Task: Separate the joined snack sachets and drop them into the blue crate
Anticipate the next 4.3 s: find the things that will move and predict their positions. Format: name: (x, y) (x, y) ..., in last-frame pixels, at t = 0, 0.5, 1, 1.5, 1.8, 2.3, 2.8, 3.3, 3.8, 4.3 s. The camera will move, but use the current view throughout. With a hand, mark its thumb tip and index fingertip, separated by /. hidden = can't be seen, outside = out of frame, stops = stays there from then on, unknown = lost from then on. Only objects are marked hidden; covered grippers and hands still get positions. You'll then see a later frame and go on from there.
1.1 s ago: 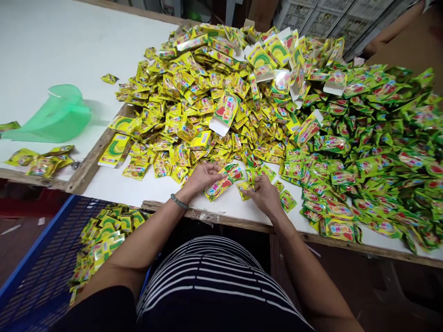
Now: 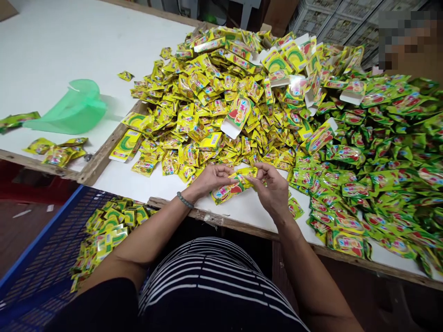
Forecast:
small watermelon-print carton: (227, 191) (227, 193) (228, 189) (227, 191) (226, 191) (232, 181) (229, 182) (228, 183) (227, 179) (226, 183)
left hand: (239, 183)/(234, 180) (241, 185)/(239, 179) (239, 180)/(237, 173) (239, 185)/(239, 174) (239, 183)/(235, 172) (242, 181)/(238, 167) (236, 170)/(233, 163) (235, 173)/(231, 165) (232, 165)/(230, 162) (234, 172)/(230, 163)
right hand: (249, 175)/(251, 166) (243, 180)/(245, 175) (243, 178)/(248, 174) (241, 179)/(238, 183) (234, 179)/(232, 182) (242, 176)/(245, 173) (238, 176)/(239, 167) (243, 173)/(239, 172) (241, 177)/(238, 175) (239, 176)/(235, 174)

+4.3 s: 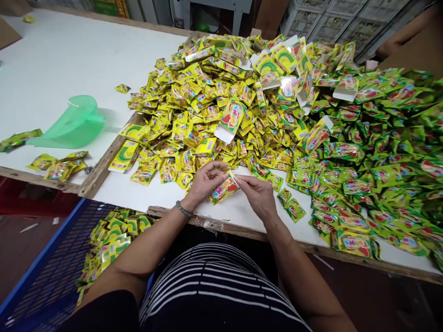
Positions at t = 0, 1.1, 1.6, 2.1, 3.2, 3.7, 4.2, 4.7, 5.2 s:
small watermelon-print carton: (230, 118) (230, 118) (230, 118) (230, 118) (230, 118) (230, 117) (241, 160) (243, 168) (244, 181)
small bunch of green and yellow sachets: hidden hidden hidden (254, 184) (251, 174) (257, 170) (259, 174) (275, 165) (265, 170)
left hand: (231, 177)/(228, 168) (233, 179)/(238, 177) (230, 175)/(230, 167) (144, 212)/(143, 202) (248, 174)/(244, 176) (234, 134)/(223, 114) (232, 163)/(249, 152) (253, 165)/(243, 158) (257, 180)/(254, 174)
right hand: (237, 182)/(233, 179) (240, 181)/(236, 179) (231, 185)/(231, 173) (251, 179)/(259, 180) (246, 176)/(251, 166) (252, 174)/(256, 159) (260, 177)/(260, 169) (273, 167)/(271, 160) (260, 173)/(259, 169)

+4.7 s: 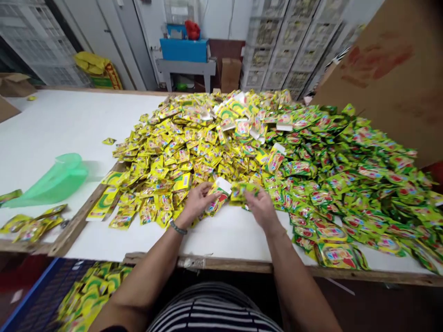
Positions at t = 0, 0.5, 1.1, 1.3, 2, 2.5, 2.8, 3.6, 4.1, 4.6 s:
small watermelon-print carton: (217, 198) (220, 211) (219, 210) (220, 208) (221, 204) (221, 207) (224, 209) (223, 213) (223, 209) (226, 210)
small bunch of green and yellow sachets: (243, 192) (237, 197) (230, 196) hidden hidden hidden hidden hidden hidden hidden
left hand: (223, 196)/(216, 190) (229, 208)/(228, 203) (230, 208)/(231, 201) (230, 205)/(229, 199) (225, 195)/(221, 186) (225, 197)/(217, 189) (230, 202)/(226, 192) (230, 206)/(231, 195) (227, 198)/(229, 194) (228, 196)/(227, 196)
right hand: (240, 194)/(239, 187) (233, 201)/(232, 197) (232, 199)/(233, 198) (231, 198)/(229, 202) (227, 198)/(225, 192) (227, 196)/(223, 195) (230, 197)/(231, 196) (232, 202)/(232, 201) stops

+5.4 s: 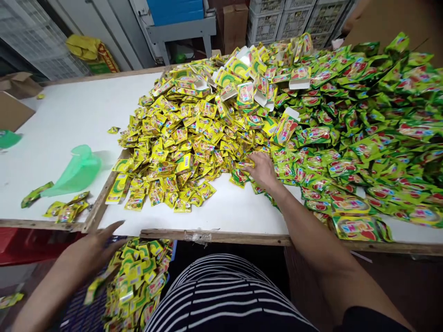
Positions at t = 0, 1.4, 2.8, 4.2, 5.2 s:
small watermelon-print carton: hidden hidden hidden (232, 165) (230, 176)
yellow carton with green arc: hidden hidden hidden (244, 171) (237, 194)
small bunch of green and yellow sachets: (242, 172) (231, 174) (240, 168) (256, 158) (250, 164)
right hand: (243, 163)/(246, 156) (238, 170)/(242, 175) (236, 168)/(234, 165) (249, 156)/(250, 156) (244, 170)/(242, 160)

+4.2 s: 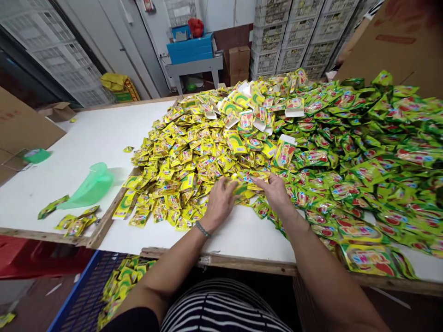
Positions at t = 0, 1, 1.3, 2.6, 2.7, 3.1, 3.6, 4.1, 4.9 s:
small watermelon-print carton: (235, 184) (232, 195) (232, 196) (233, 199) (232, 199) (233, 201) (230, 196) (234, 199) (228, 197)
yellow carton with green arc: (246, 191) (240, 215) stops
small bunch of green and yellow sachets: (258, 179) (252, 185) (257, 179) (241, 186) (240, 186) hidden hidden hidden hidden
left hand: (237, 194)/(236, 183) (232, 186)/(234, 183) (243, 200)/(241, 194) (243, 198)/(240, 195) (243, 197)/(239, 196) (242, 198)/(239, 193) (235, 190)/(230, 183) (238, 191)/(228, 181) (229, 185)/(230, 179)
right hand: (250, 177)/(252, 176) (246, 190)/(244, 181) (247, 182)/(250, 176) (243, 182)/(243, 183) (242, 183)/(243, 186) (235, 188)/(234, 199) (234, 190)/(235, 190) (236, 187)/(236, 187) (237, 187)/(233, 182)

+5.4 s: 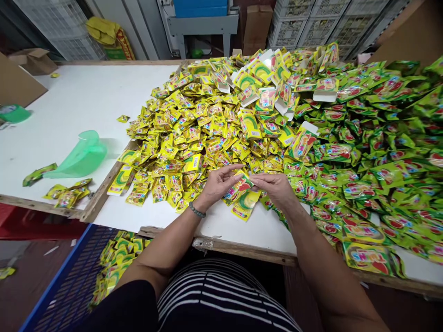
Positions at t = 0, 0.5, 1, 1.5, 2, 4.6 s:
left hand: (245, 177)/(246, 168) (238, 171)/(239, 164) (245, 179)/(247, 175) (242, 178)/(244, 172) (240, 174)/(241, 170) (243, 161)/(224, 140)
right hand: (251, 180)/(248, 179) (246, 180)/(242, 173) (254, 188)/(251, 184) (247, 185)/(244, 182) (244, 186)/(241, 182) (273, 178)/(270, 171)

